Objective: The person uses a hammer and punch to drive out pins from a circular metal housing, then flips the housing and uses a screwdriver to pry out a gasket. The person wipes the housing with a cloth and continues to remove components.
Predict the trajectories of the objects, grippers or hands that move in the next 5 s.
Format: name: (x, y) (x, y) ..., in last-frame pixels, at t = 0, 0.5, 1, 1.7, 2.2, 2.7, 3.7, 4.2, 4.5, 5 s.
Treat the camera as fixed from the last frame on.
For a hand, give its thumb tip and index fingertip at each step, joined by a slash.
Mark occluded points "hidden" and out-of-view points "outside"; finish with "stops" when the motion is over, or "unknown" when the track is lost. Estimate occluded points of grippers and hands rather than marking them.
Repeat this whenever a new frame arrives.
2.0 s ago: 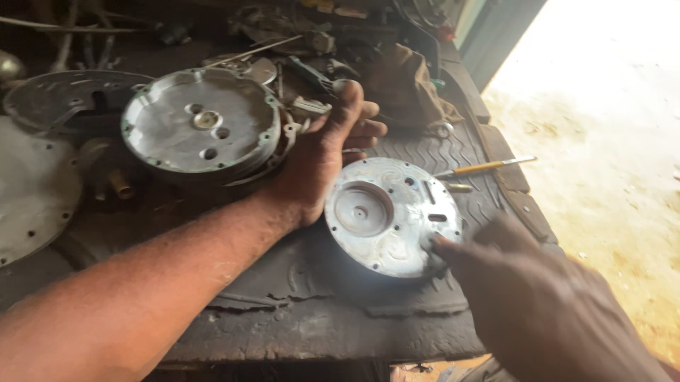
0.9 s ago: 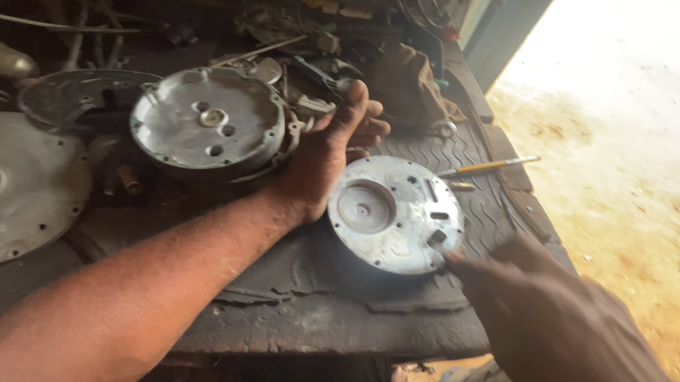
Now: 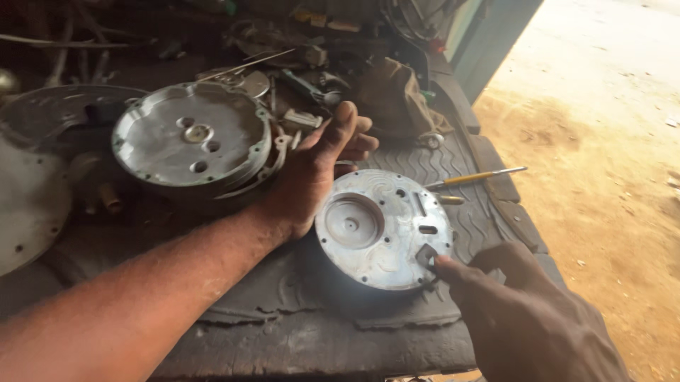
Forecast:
flat steel scraper blade with red end: (431, 261) (425, 250) (438, 222) (433, 234) (453, 225) (638, 304) (631, 307) (413, 251) (637, 338) (655, 331)
right hand: (469, 298)/(443, 269) (461, 273)/(435, 249) (466, 244)/(446, 237) (466, 250)/(441, 234) (471, 240)/(459, 227) (447, 236)/(424, 221) (426, 261)/(408, 249) (452, 271)/(425, 253) (443, 292)/(410, 269) (447, 304)/(419, 285)

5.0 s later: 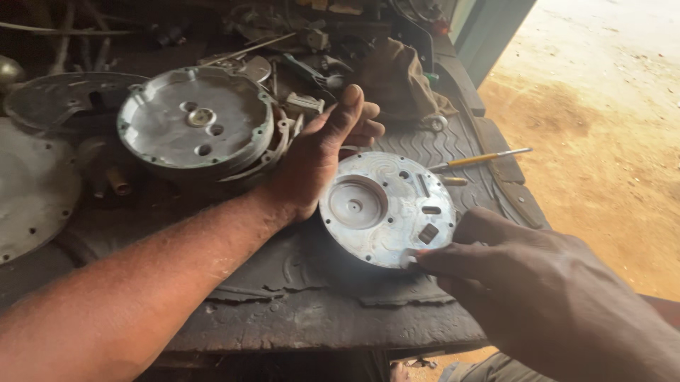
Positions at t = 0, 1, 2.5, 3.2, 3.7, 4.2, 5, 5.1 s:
brown cloth rag: (397, 83) (397, 83) (397, 83) (384, 66) (387, 208) (352, 210) (373, 194) (395, 188)
flat steel scraper blade with red end: (657, 309) (620, 300) (423, 151) (498, 190) stops
left hand: (343, 95)/(377, 115) (347, 93)/(376, 111) (335, 89)/(363, 104) (341, 94)/(344, 107) (345, 94)/(351, 103) (321, 85)/(366, 104) (329, 95)/(360, 107) (329, 94)/(361, 107)
right hand: (450, 285)/(422, 268) (421, 270)/(376, 248) (433, 158)/(418, 151) (397, 91)/(409, 73) (350, 244)/(344, 190) (366, 209)/(343, 168) (364, 289)/(344, 234) (409, 265)/(377, 214)

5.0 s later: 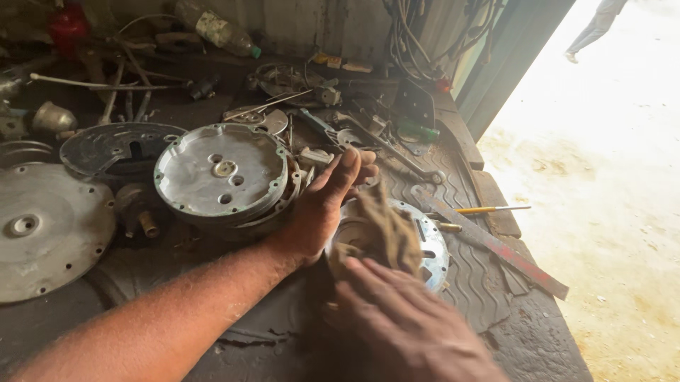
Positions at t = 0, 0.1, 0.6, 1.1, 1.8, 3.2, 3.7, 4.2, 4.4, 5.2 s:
brown cloth rag: (380, 244) (400, 240) (383, 247) (388, 220) (364, 246) (387, 240) (372, 237) (339, 274) (338, 272) (369, 299)
left hand: (344, 155)/(371, 161) (345, 155)/(372, 161) (346, 155)/(376, 160) (353, 155)/(378, 164) (344, 153)/(373, 155) (348, 157)/(376, 150) (349, 154)/(378, 153) (349, 146)/(377, 152) (346, 151)/(372, 149) (375, 183)/(382, 165)
right hand: (369, 333)/(352, 279) (412, 311)/(383, 261) (359, 285)/(346, 218) (337, 286)/(345, 231) (348, 238)/(357, 182) (381, 324)/(356, 260) (361, 301)/(352, 251) (332, 263)/(330, 219) (345, 294)/(347, 257) (400, 325)/(382, 297)

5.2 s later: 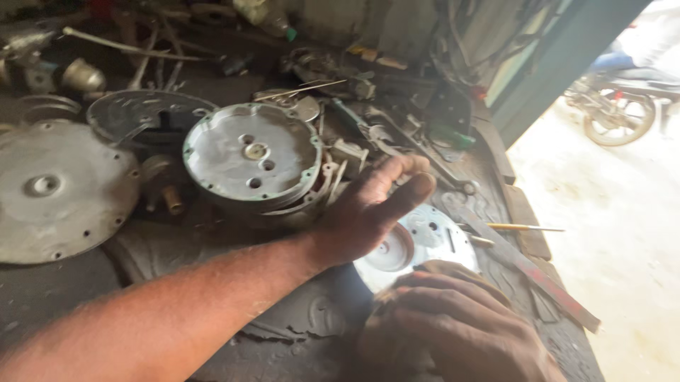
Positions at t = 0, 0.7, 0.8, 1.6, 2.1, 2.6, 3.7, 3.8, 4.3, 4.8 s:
brown cloth rag: (409, 308) (427, 176) (419, 167) (408, 201) (401, 214) (401, 217) (396, 219) (394, 222) (373, 243) (374, 242)
flat steel scraper blade with red end: (526, 265) (526, 265) (526, 265) (495, 221) (522, 265) (465, 326) (482, 279) (478, 275) (648, 302) (641, 296)
left hand: (427, 184)/(422, 165) (422, 166)/(427, 103) (434, 192)/(437, 115) (404, 205)/(423, 183) (408, 230)/(406, 197) (408, 235)/(402, 202) (380, 227)/(381, 219) (383, 228)/(384, 219) (377, 254)/(374, 236) (387, 291)/(390, 237)
right hand: (433, 339)/(416, 307) (455, 173)/(428, 147) (420, 202)/(429, 175) (496, 248)/(498, 217) (531, 293)/(526, 252) (464, 349)/(484, 287) (543, 334)/(496, 283) (551, 327)/(495, 283) (500, 275)/(441, 248) (492, 280)/(434, 248)

